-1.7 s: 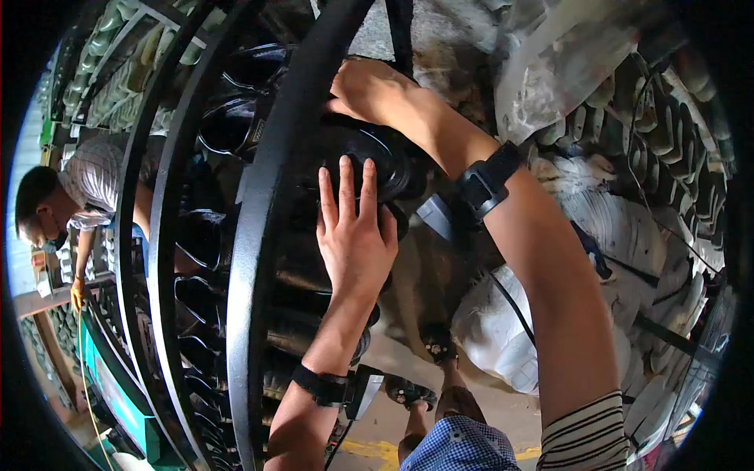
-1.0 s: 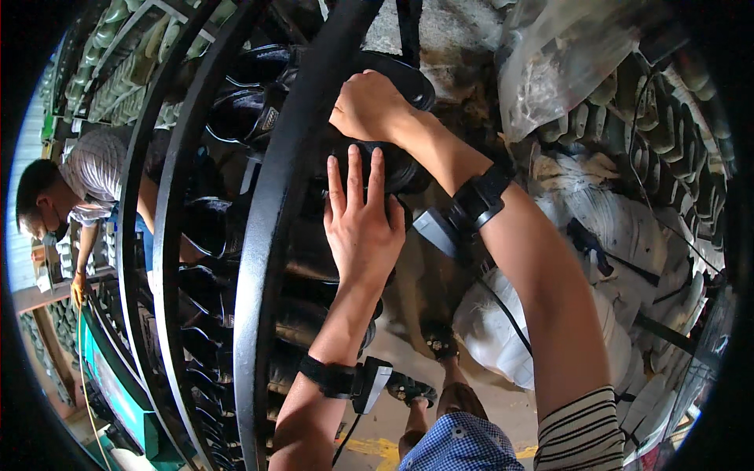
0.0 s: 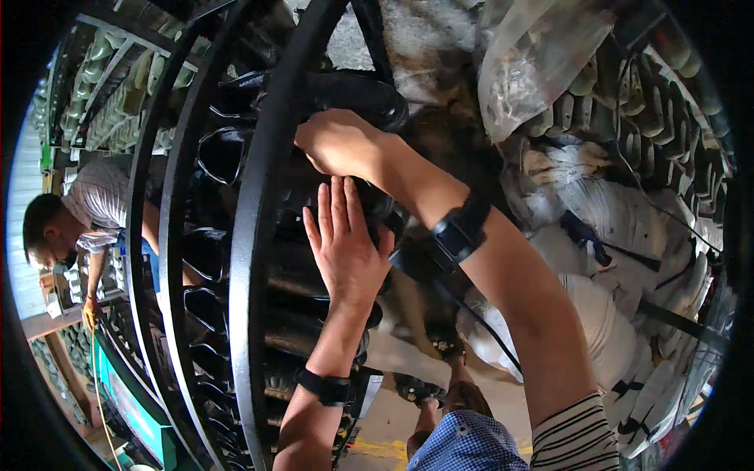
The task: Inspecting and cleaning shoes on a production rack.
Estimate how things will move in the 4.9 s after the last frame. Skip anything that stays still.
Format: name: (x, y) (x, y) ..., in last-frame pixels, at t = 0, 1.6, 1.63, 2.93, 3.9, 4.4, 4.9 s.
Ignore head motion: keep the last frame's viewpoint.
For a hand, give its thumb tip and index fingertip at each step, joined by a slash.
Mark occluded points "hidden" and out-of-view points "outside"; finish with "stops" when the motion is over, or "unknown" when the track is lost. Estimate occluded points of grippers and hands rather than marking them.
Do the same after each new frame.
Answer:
left hand: (375, 227)/(346, 184) (377, 228)/(347, 178) (378, 227)/(347, 179) (384, 231)/(354, 175) outside/(389, 465) outside outside
right hand: (308, 146)/(303, 140) (290, 110)/(261, 105) (289, 111)/(262, 106) (281, 110)/(265, 107) (468, 315)/(457, 292) (286, 319)/(263, 296) (424, 325)/(422, 294)

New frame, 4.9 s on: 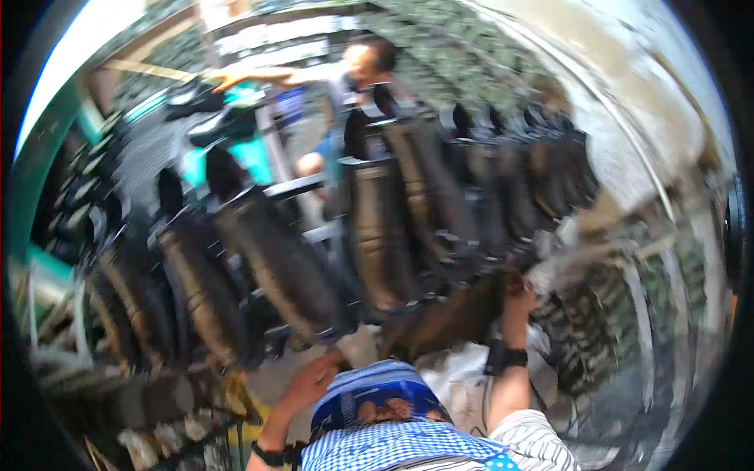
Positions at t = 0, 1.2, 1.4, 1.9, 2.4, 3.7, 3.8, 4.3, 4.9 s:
left hand: (336, 373)/(337, 356) (443, 340)/(435, 316) (461, 323)/(470, 293) (585, 197)/(590, 191) (586, 200)/(586, 185) (581, 201)/(582, 187) (580, 202)/(582, 188) (579, 198)/(582, 185) (584, 164)/(580, 132)
right hand: (513, 285)/(518, 279) (543, 158)/(539, 144) (599, 196)/(592, 189) (595, 192)/(594, 203) (585, 166)/(583, 162) (584, 169)/(581, 171) (587, 169)/(584, 170) (598, 178)/(595, 182) (592, 199)/(602, 197)

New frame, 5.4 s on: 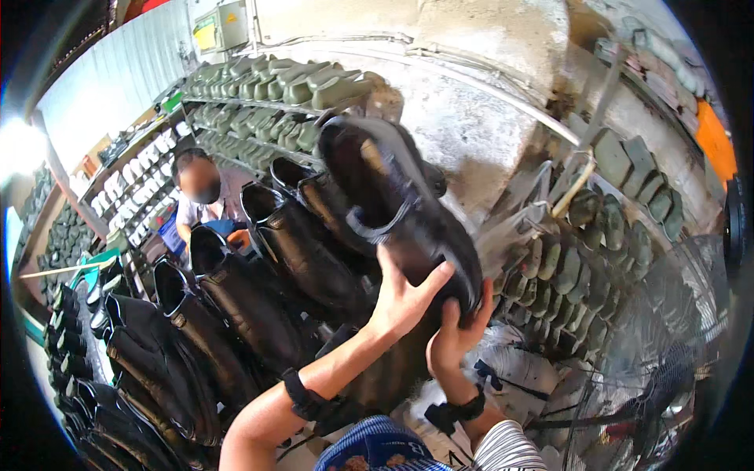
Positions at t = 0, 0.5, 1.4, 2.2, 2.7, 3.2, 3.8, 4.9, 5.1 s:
black leather slip-on shoe: (406, 218) (420, 344) (410, 386) (401, 194) (387, 182) stops
black leather slip-on shoe: (431, 177) (431, 177) (431, 177) (431, 177) (431, 177) (417, 156) (428, 363) (428, 430) (428, 424)
left hand: (447, 267)/(401, 237) (428, 389)/(407, 348) (419, 426)/(398, 384) (332, 436)/(328, 429) (315, 446)/(317, 444) (328, 434)/(328, 429) (443, 412)/(397, 360) (412, 445)/(385, 398) (410, 436)/(384, 391)
right hand: (450, 300)/(488, 280) (439, 386)/(459, 362) (469, 408)/(470, 388) (448, 211)/(447, 189) (448, 167)/(456, 179) (478, 176)/(470, 183) (450, 425)/(450, 407) (431, 426)/(433, 430) (410, 456)/(414, 464)

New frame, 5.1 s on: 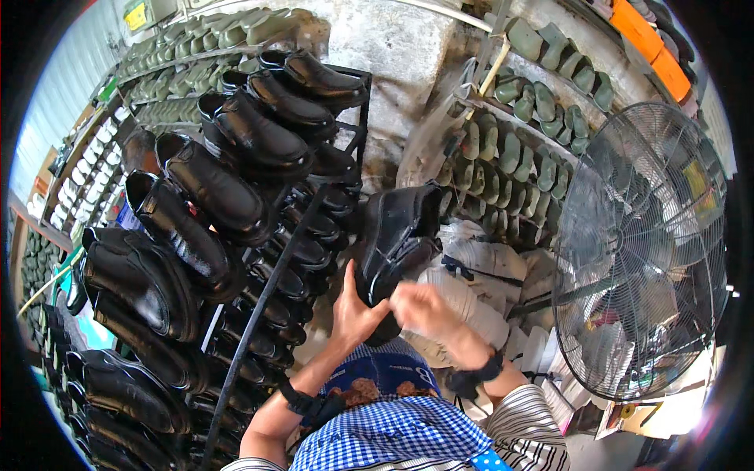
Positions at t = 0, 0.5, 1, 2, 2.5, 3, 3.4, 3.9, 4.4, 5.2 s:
black leather slip-on shoe: (395, 250) (399, 235) (388, 228) (376, 247) (394, 215) (434, 142) (387, 64) (350, 65) (336, 58) (336, 58)
left hand: (388, 299)/(349, 258) (390, 298)/(345, 251) (381, 294)/(337, 249) (355, 284)/(348, 264) (372, 259)/(378, 245) (347, 286)/(344, 274) (293, 371)/(292, 368) (303, 387)/(303, 385) (300, 291)/(293, 271) (317, 142)/(304, 117)
right hand: (392, 308)/(399, 319) (403, 268)/(409, 240) (395, 253)/(404, 250) (469, 216)/(470, 195) (403, 281)/(411, 258) (455, 197)/(471, 171) (412, 87)/(420, 76) (378, 67)/(383, 72) (291, 92)/(285, 89) (276, 109)/(285, 105)

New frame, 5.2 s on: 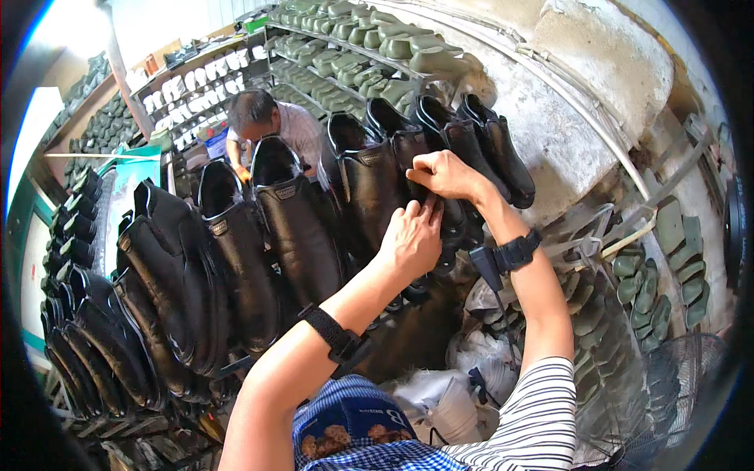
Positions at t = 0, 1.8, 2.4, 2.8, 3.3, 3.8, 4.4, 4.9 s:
left hand: (435, 240)/(436, 203) (432, 252)/(428, 209) (441, 245)/(434, 212) (439, 249)/(437, 205) (424, 281)/(427, 229) (417, 284)/(419, 228) stops
right hand: (411, 175)/(423, 174) (415, 179)/(411, 150) (420, 160)/(423, 151) (412, 139)/(410, 130) (416, 174)/(415, 162) (398, 173)/(401, 168) (397, 180)/(396, 176) (386, 201)/(399, 202)

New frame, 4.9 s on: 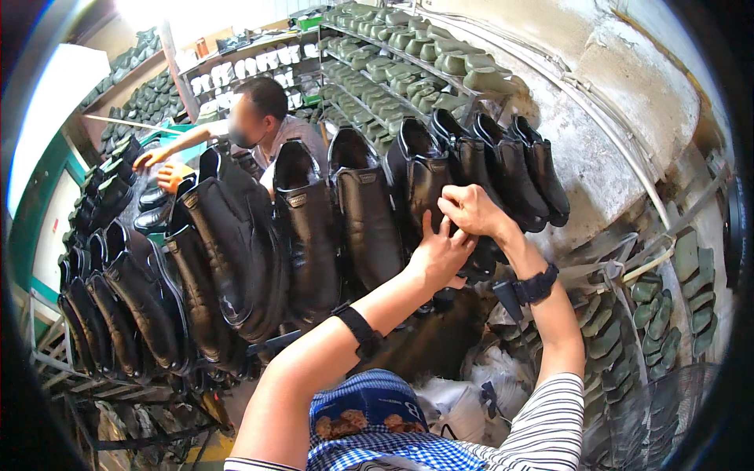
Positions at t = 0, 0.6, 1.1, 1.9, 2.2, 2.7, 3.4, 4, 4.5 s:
black leather slip-on shoe: (236, 245) (236, 245) (236, 245) (236, 245) (236, 245) (236, 245) (236, 245) (229, 270) (230, 262)
black leather slip-on shoe: (198, 288) (198, 288) (198, 288) (198, 288) (198, 288) (198, 288) (198, 288) (162, 275) (191, 284)
left hand: (459, 284)/(470, 235) (459, 284)/(474, 233) (447, 294)/(452, 234) (400, 283)/(402, 252) (400, 285)/(403, 250) (404, 296)/(405, 251) (261, 331)/(240, 292) (224, 352)/(198, 307) (234, 350)/(219, 316)
right hand: (442, 202)/(453, 204) (449, 198)/(448, 198) (455, 200)/(448, 201) (356, 210)/(369, 208) (364, 222)/(376, 224) (401, 230)/(409, 239) (311, 322)/(263, 277) (258, 325)/(247, 291) (296, 326)/(254, 302)

